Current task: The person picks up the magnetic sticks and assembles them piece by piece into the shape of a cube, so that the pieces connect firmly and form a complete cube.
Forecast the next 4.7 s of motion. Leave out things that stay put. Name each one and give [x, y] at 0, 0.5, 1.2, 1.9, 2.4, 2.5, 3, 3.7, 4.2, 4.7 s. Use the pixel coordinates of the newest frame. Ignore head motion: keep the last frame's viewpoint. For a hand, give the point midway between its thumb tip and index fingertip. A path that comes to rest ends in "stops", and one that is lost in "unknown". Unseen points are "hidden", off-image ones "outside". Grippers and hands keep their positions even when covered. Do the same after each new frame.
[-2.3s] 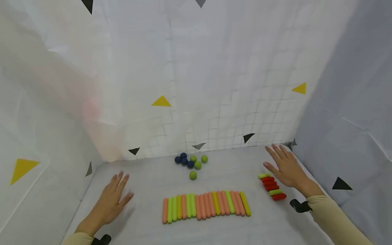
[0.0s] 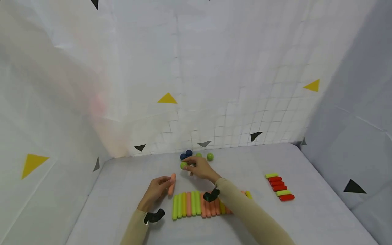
green magnetic ball: [184, 165] [182, 168] [181, 168] [177, 169] [177, 169] [176, 169] [176, 170] [175, 170] [175, 171] [178, 172]
yellow magnetic stick: [184, 205] [184, 205] [184, 205] [184, 205] [184, 205] [184, 205] [184, 205] [187, 196] [197, 172] [194, 170]
right hand: [187, 165] [186, 167] [185, 169] [189, 177] [193, 199] [192, 199] [188, 199] [192, 191] [205, 170] [203, 169]

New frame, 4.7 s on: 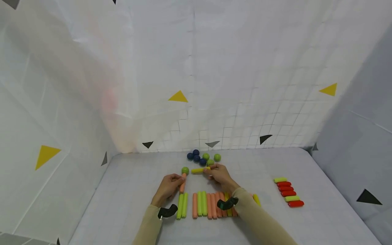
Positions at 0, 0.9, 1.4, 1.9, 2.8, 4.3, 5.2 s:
green magnetic ball: [210, 163] [210, 163] [210, 162] [210, 169] stops
right hand: [210, 169] [212, 167] [212, 161] [211, 170] [209, 171] [210, 168] [198, 194]

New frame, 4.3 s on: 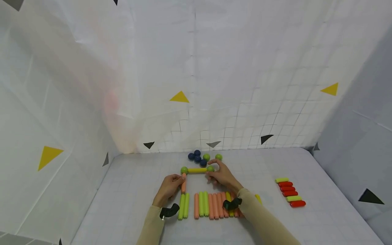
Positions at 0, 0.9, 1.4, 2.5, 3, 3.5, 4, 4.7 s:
lime green magnetic stick: [182, 206] [182, 206] [182, 206] [187, 205] [187, 203] [192, 189] [206, 180] [212, 184]
right hand: [211, 168] [199, 194] [196, 198] [192, 200] [192, 200] [199, 185] [210, 179] [217, 182]

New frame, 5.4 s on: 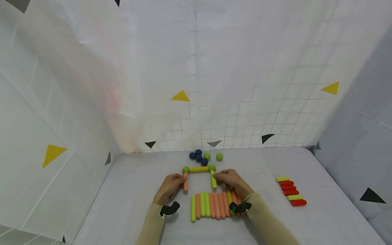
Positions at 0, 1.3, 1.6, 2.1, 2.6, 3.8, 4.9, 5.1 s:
pink magnetic stick: [186, 182] [188, 188] [198, 187] stops
green magnetic ball: [186, 170] [178, 184] [184, 182] [187, 185] stops
yellow magnetic stick: [199, 169] [186, 174] stops
green magnetic ball: [212, 168] [194, 165] [195, 161] [193, 161] [190, 162] stops
lime green magnetic stick: [213, 180] [204, 169] [205, 164] [204, 163] stops
green magnetic ball: [219, 157] [219, 157] [219, 157] [219, 157] [220, 157] [215, 164] stops
left hand: [190, 178] [191, 186] [198, 189] [186, 184] [191, 185] stops
right hand: [218, 177] [210, 168] [215, 165] [216, 163] [226, 156] [215, 165] [217, 161] [221, 160]

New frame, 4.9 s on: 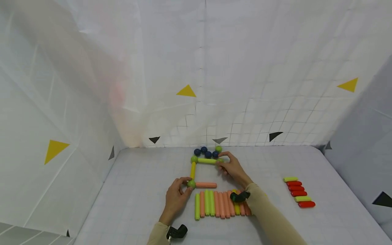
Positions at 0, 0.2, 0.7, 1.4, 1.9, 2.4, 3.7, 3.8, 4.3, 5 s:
lime green magnetic stick: [197, 206] [197, 206] [197, 206] [197, 207] [196, 210] [195, 207] [220, 178] [219, 178] [219, 177] [217, 175]
right hand: [222, 159] [226, 158] [220, 167] [194, 209] [197, 211] [201, 214] [224, 180] [223, 179] [224, 176] [224, 149]

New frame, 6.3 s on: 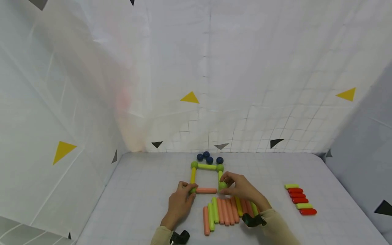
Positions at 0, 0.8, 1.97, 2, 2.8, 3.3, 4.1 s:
pink magnetic stick: [206, 220] [206, 220] [206, 220] [206, 220] [205, 221] [205, 222] [213, 191]
right hand: [225, 187] [221, 188] [219, 186] [219, 186] [201, 219] [206, 219] [214, 181]

